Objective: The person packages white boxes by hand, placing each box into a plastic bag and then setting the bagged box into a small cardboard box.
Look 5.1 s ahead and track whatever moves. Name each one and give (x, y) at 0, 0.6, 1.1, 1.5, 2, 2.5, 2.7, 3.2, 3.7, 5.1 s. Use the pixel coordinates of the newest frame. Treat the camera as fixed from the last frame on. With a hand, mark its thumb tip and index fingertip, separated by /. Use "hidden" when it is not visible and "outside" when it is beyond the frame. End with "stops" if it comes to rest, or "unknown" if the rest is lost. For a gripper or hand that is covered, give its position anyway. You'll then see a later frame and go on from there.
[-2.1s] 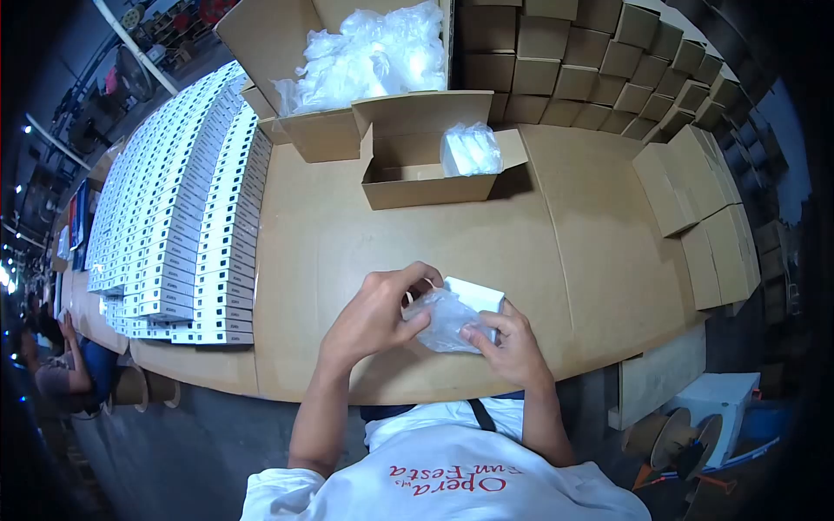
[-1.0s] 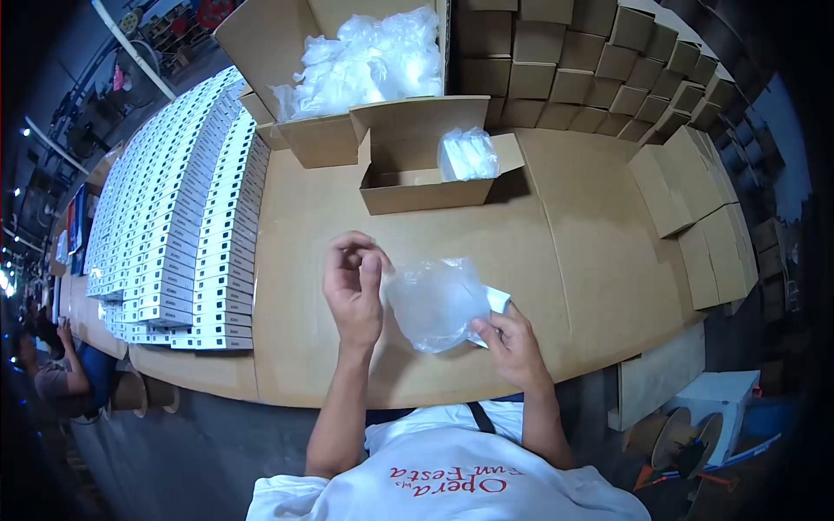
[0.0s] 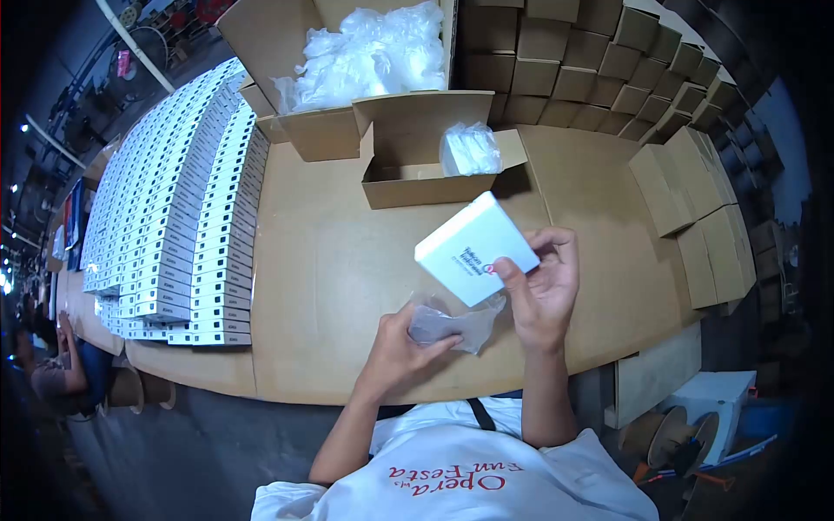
white box with logo: (476, 250) (468, 281) (442, 286) (425, 281) (429, 292) (425, 296) (429, 297) (427, 297) (434, 293) (449, 138)
clear plastic bag: (456, 323) (454, 321) (441, 317) (425, 306) (429, 293) (425, 294) (429, 297) (427, 293) (427, 292) (446, 132)
left hand: (457, 340)/(442, 315) (456, 334)/(442, 300) (410, 298)/(427, 289) (385, 288)/(408, 276) (382, 286)/(397, 259) (410, 295)/(418, 276) (405, 288)/(422, 289) (390, 283)/(414, 283) (382, 291)/(373, 267) (208, 127)/(206, 118)
right hand: (497, 264)/(530, 242) (482, 275)/(495, 252) (468, 254)/(468, 256) (465, 290)/(468, 270) (477, 286)/(476, 275) (445, 305)/(446, 281) (458, 297)/(456, 290) (447, 312)/(440, 292) (454, 306)/(460, 283) (462, 161)/(471, 155)

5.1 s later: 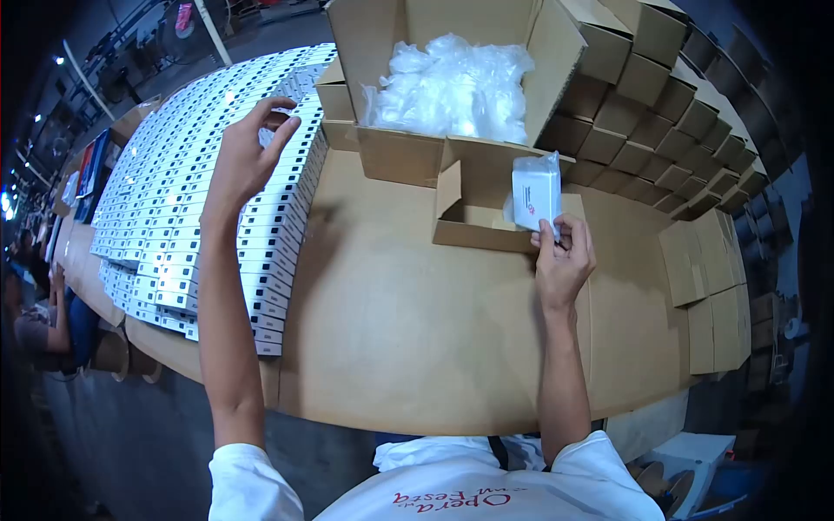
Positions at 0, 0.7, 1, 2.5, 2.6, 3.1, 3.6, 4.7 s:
white box with logo: (536, 198) (508, 212) (505, 215) (513, 208) stops
clear plastic bag: (536, 193) (510, 210) (507, 213) (514, 206) stops
white box with logo: hidden hidden (306, 57) (545, 259) (555, 243) (546, 123) (496, 43) (555, 74)
clear plastic bag: hidden hidden hidden hidden hidden (440, 53) (459, 39) (482, 75)
left hand: (297, 120)/(292, 109) (285, 73)/(287, 64) (306, 69)/(315, 56) (469, 140)/(482, 119) (467, 112)/(489, 99) (446, 55)/(439, 53) (472, 46)/(466, 36) (440, 39)/(421, 49)
right hand: (543, 223)/(552, 219) (525, 226)/(527, 225) (527, 233)/(529, 233) (546, 274)/(533, 271) (555, 260)/(543, 254) (528, 146)/(526, 129) (465, 69)/(475, 61) (520, 85)/(523, 88)

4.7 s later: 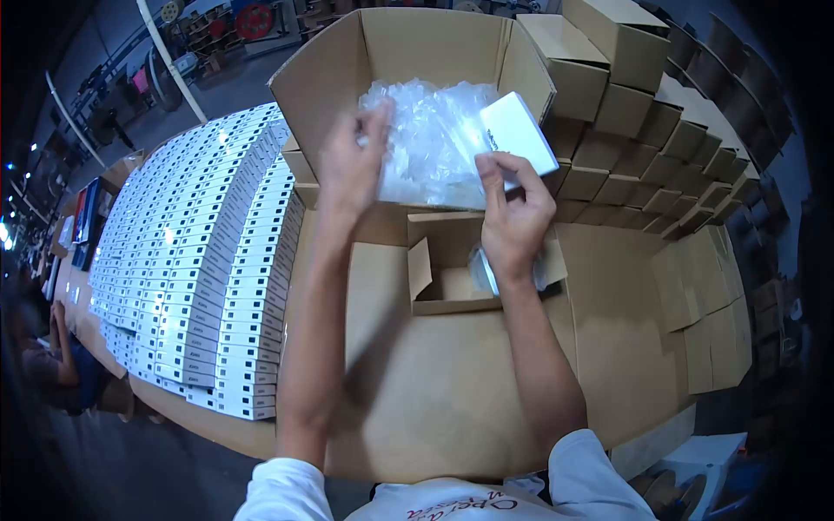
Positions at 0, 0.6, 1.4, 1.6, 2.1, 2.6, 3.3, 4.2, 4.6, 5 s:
white box with logo: (516, 137) (540, 356) (509, 400) (516, 397) (529, 387) (539, 397) (523, 396) (485, 409) (473, 402) (471, 411)
clear plastic bag: (437, 146) (464, 386) (469, 426) (476, 419) (490, 408) (480, 403) (493, 425) (489, 427) (478, 417) (475, 419)
left hand: (387, 109)/(375, 114) (431, 381)/(430, 364) (466, 416)/(473, 402) (471, 407)/(467, 399) (489, 426)/(468, 414) (483, 422)/(469, 388) (490, 430)/(480, 405) (458, 411)/(470, 396) (442, 406)/(461, 391) (437, 408)/(450, 379)
right hand: (476, 158)/(481, 158) (520, 394)/(525, 382) (499, 433)/(504, 421) (505, 430)/(510, 417) (504, 415)/(513, 407) (520, 426)/(521, 414) (533, 406)/(564, 397) (527, 398)/(528, 378) (504, 417)/(509, 403) (503, 425)/(511, 419)

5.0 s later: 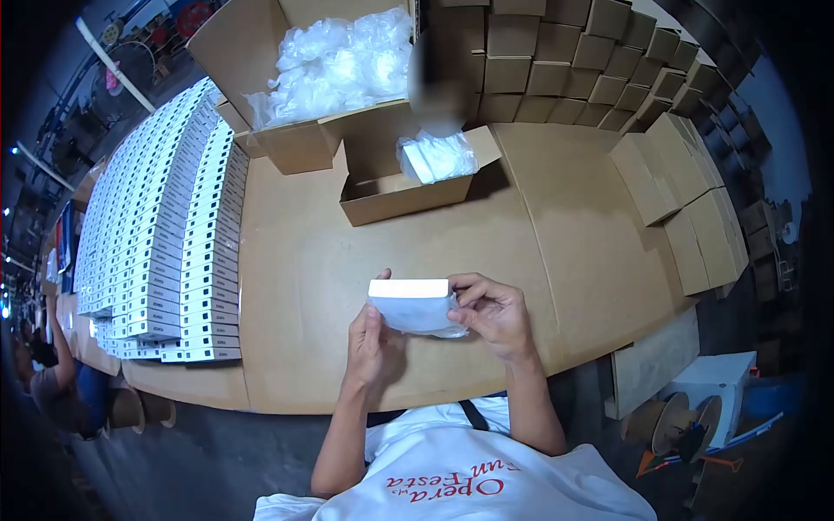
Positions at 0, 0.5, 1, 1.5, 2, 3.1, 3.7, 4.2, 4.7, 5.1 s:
white box with logo: (410, 305) (420, 308) (424, 325) (425, 313) (426, 311) (421, 303) (462, 198) (400, 144) (404, 158) (404, 165)
clear plastic bag: (417, 314) (419, 305) (424, 323) (428, 308) (426, 309) (421, 305) (466, 198) (402, 143) (406, 156) (405, 162)
small open cardboard box: (405, 180) (405, 180) (405, 180) (405, 180) (405, 180) (405, 180) (404, 169) (388, 165) stops
left hand: (372, 304)/(389, 277) (372, 305)/(397, 280) (417, 338)/(415, 295) (394, 308)/(405, 302) (397, 307)/(406, 308) (405, 316)/(407, 294) (386, 188)/(389, 168) (392, 199)/(394, 193) (380, 204)/(379, 186) (197, 112)/(198, 104)
right hand: (449, 316)/(456, 308) (453, 310)/(461, 302) (451, 306)/(468, 303) (439, 325)/(439, 280) (447, 314)/(444, 306) (437, 313)/(432, 293) (483, 216)/(493, 206) (409, 161)/(414, 142) (406, 168)/(411, 161) (408, 175)/(413, 169)

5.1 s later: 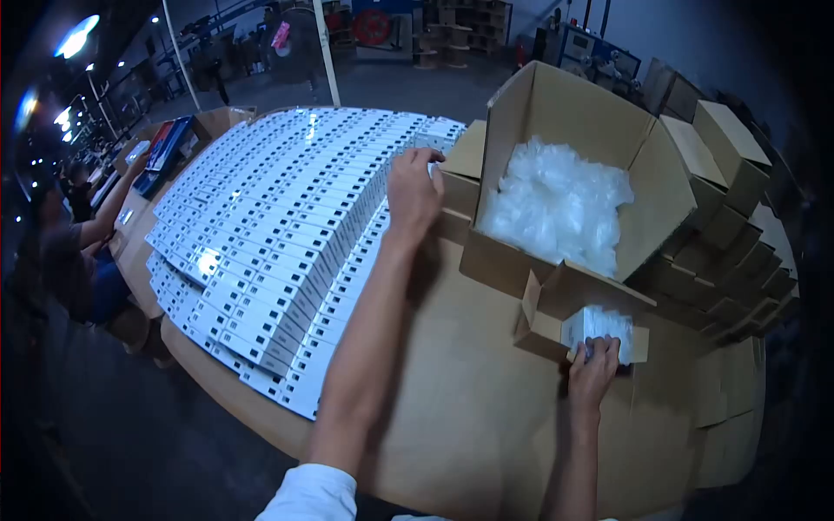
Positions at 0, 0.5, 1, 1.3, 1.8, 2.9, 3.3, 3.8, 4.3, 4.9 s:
white box with logo: hidden (436, 126) (414, 112) (526, 317) (608, 386) (640, 362) (663, 296) (649, 304) (598, 439) (595, 445)
clear plastic bag: hidden hidden hidden hidden hidden (612, 178) (607, 155) (611, 302) (562, 454) (567, 468)
left hand: (435, 169)/(439, 161) (431, 143)/(439, 132) (401, 123)/(399, 107) (498, 355)/(516, 344) (546, 238)/(543, 214) (616, 184)/(607, 175) (602, 133)/(594, 139) (596, 258)/(592, 259) (547, 411)/(545, 414) (573, 455)/(580, 447)
right hand: (584, 347)/(590, 344) (617, 356)/(639, 332) (608, 376)/(633, 345) (567, 404)/(571, 348) (609, 397)/(602, 394) (635, 380)/(629, 374) (646, 324)/(647, 308) (609, 321)/(617, 305) (579, 457)/(576, 450) (572, 465)/(579, 460)

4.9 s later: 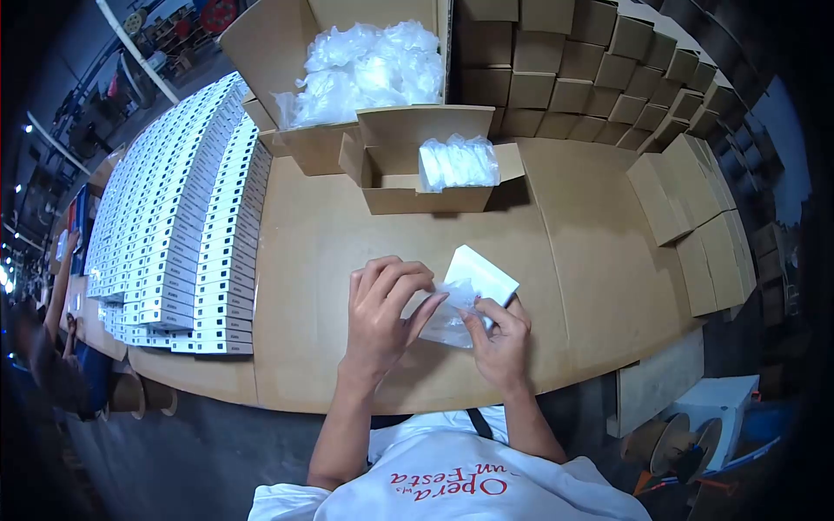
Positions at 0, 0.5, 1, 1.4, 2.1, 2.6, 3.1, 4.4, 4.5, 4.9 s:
white box with logo: (481, 281) (485, 282) (482, 307) (501, 297) (522, 270) (473, 295) (488, 299) (435, 296) (435, 303) (434, 307)
clear plastic bag: (446, 317) (447, 306) (437, 310) (449, 284) (454, 326) (443, 338) (446, 338) (429, 322) (432, 318) (434, 308)
left hand: (439, 297)/(428, 282) (440, 306)/(434, 295) (419, 280)/(408, 279) (445, 311)/(416, 276) (440, 331)/(432, 301) (446, 344)/(441, 314) (448, 346)/(444, 320) (391, 301)/(415, 295) (394, 300)/(410, 278) (383, 302)/(396, 269)
right hand: (461, 313)/(469, 305) (463, 309)/(471, 303) (472, 330)/(477, 326) (482, 310)/(482, 316) (535, 285)/(548, 251) (488, 314)/(522, 276) (503, 307)/(510, 276) (471, 296)/(470, 288) (474, 295)/(472, 290) (478, 302)/(479, 286)

